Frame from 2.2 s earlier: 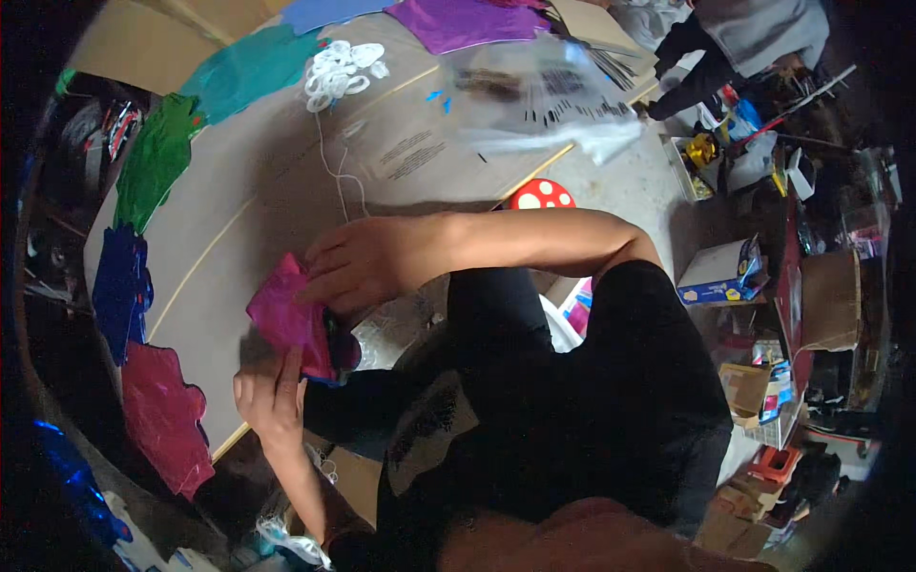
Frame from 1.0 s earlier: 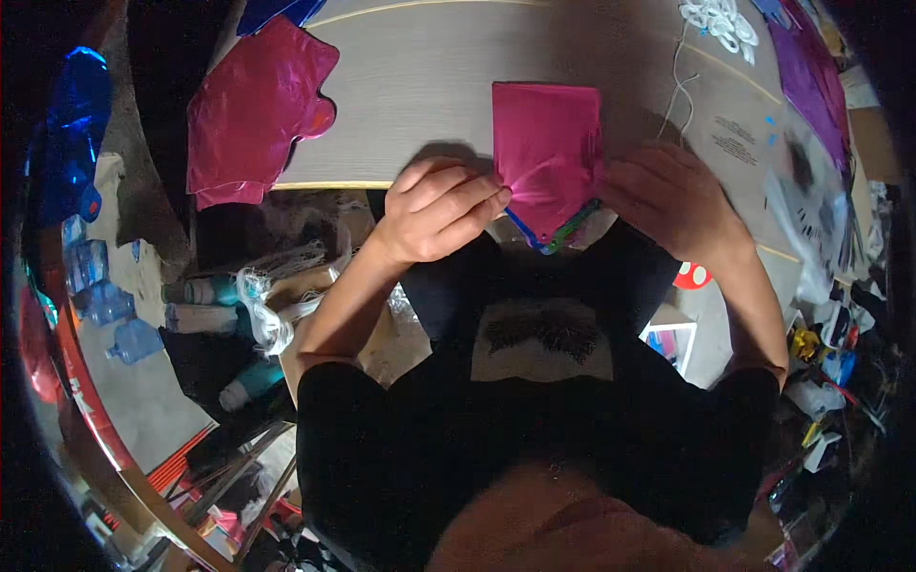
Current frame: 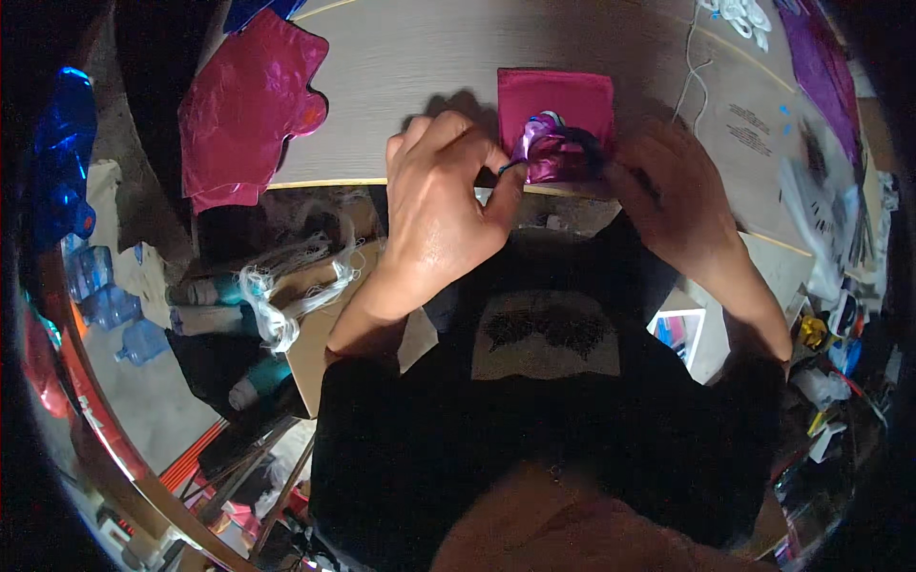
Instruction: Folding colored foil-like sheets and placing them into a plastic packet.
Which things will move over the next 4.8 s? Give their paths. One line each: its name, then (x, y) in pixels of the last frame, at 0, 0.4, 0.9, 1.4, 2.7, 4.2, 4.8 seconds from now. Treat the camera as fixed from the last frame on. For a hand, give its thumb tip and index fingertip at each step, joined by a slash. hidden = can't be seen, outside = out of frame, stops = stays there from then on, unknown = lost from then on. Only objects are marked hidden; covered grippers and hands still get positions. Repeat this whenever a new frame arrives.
left hand: (508, 175)/(497, 172) (505, 176)/(494, 171) (533, 211)/(532, 195) (554, 201)/(567, 159) (534, 190)/(550, 173) (528, 188)/(539, 165) (524, 188)/(537, 162)
right hand: (619, 173)/(625, 159) (595, 180)/(616, 168) (591, 179)/(616, 179) (607, 179)/(622, 168) (642, 159)/(598, 97) (695, 66)/outside (866, 226)/(867, 222)

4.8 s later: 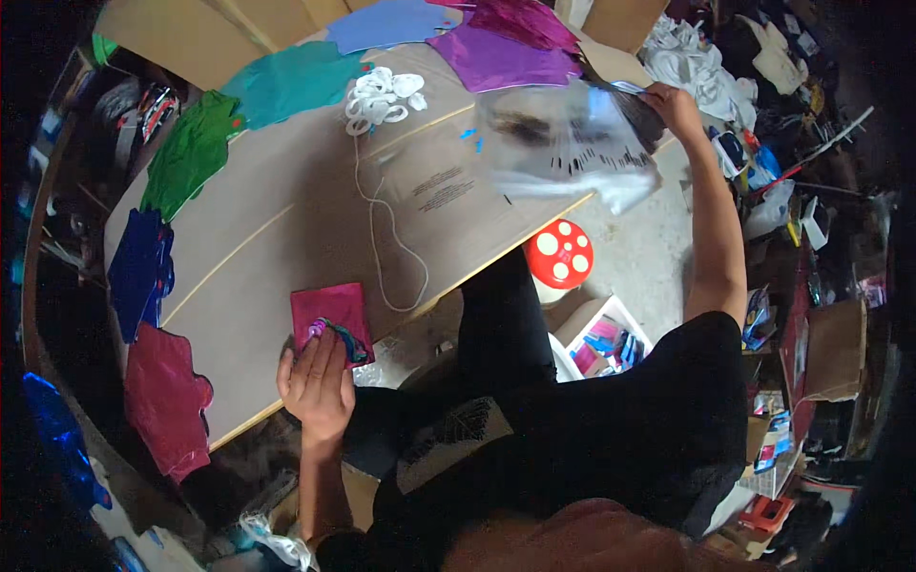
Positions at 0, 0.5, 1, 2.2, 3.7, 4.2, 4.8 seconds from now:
folded pink foil sheet bundle: (331, 323) (335, 326) (325, 351) (256, 361) (238, 270) (257, 227) (254, 256)
cardboard backing card with blue barcode flap: (615, 64) (419, 30) (255, 269) (255, 269) (255, 269) (255, 269) (272, 288)
small white string coil: hidden hidden hidden (263, 265) hidden (241, 284) hidden
left hand: (342, 365)/(337, 343) (341, 366)/(340, 348) (331, 386)/(331, 370) (246, 394)/(246, 378) (215, 297)/(219, 283) (243, 327)/(230, 311) (252, 294)/(224, 289)
right hand: (644, 97)/(644, 92) (486, 107)/(454, 90) (320, 163)/(329, 157) (276, 242)/(268, 235) (237, 268)/(233, 257) (261, 224)/(244, 218) (260, 275)/(250, 251)

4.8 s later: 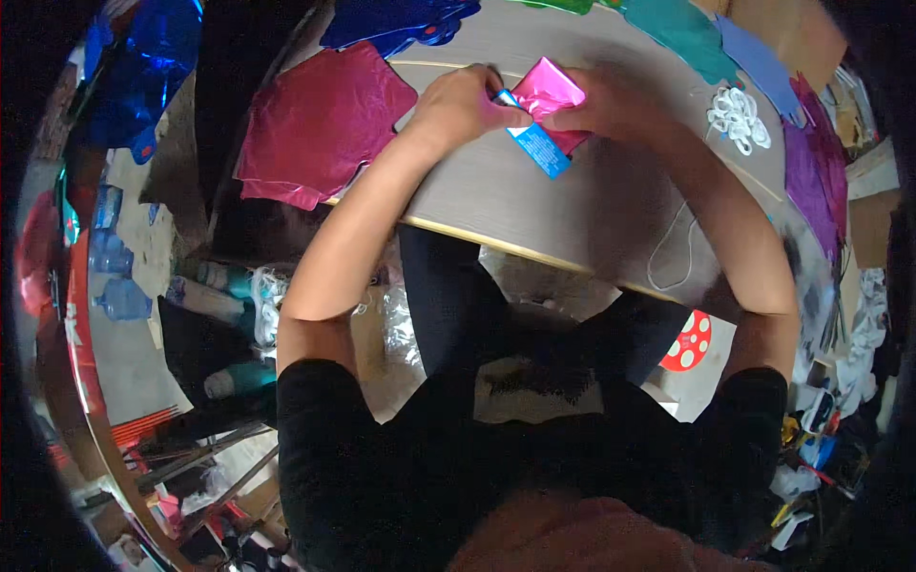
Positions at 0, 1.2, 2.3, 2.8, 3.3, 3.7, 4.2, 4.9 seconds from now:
folded pink foil sheet bundle: (552, 103) (537, 197) (494, 149) (500, 152) (400, 132) (395, 182) (401, 170) (438, 189)
cardboard backing card with blue barcode flap: (538, 140) (546, 191) (514, 152) (525, 152) (433, 125) (410, 175) (420, 165) (462, 179)
clear plastic packet with printed warning: hidden hidden (719, 209) (731, 250) (652, 155) (578, 167) (564, 173) (553, 185)
left hand: (522, 126)/(491, 94) (507, 218)/(508, 249) (450, 149)/(435, 155) (450, 148)/(442, 154) (350, 158)/(342, 168) (354, 205)/(344, 214) (353, 190)/(342, 201) (410, 219)/(388, 231)
right hand: (548, 123)/(548, 95) (537, 245)/(518, 184) (756, 323)/(772, 281) (713, 337)/(723, 309) (687, 224)/(685, 197) (559, 210)/(546, 143) (540, 215)/(530, 150) (528, 214)/(518, 152)

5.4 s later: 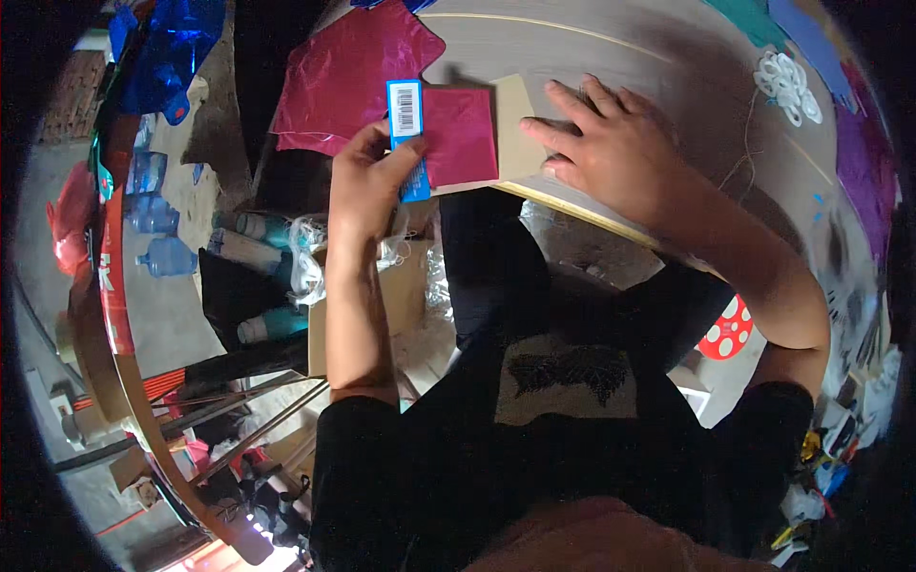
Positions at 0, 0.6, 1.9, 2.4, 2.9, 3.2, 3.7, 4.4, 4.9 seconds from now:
folded pink foil sheet bundle: (458, 136) (441, 115) (450, 106) (460, 103) (499, 108) (505, 111) (507, 108) (508, 103) (509, 97)
cardboard backing card with blue barcode flap: (484, 136) (469, 118) (474, 103) (485, 103) (524, 111) (528, 114) (536, 123) stops
clear plastic packet with printed warning: (598, 140) (599, 130) (579, 118) (586, 121) (598, 121) (595, 125) (584, 135) (583, 139) (579, 145)
left hand: (417, 142)/(413, 130) (409, 112)/(403, 102) (417, 107)/(401, 98) (427, 99)/(412, 87) (465, 99)/(463, 93) (468, 99)/(466, 93) (475, 91)/(469, 62) (471, 118)/(481, 94) (481, 144)/(499, 105)
right hand: (557, 166)/(532, 121) (571, 158)/(560, 87) (575, 137)/(537, 130) (569, 129)/(532, 115) (582, 149)/(573, 68) (576, 150)/(563, 71) (580, 141)/(541, 108) (581, 140)/(553, 99) (563, 126)/(543, 99)

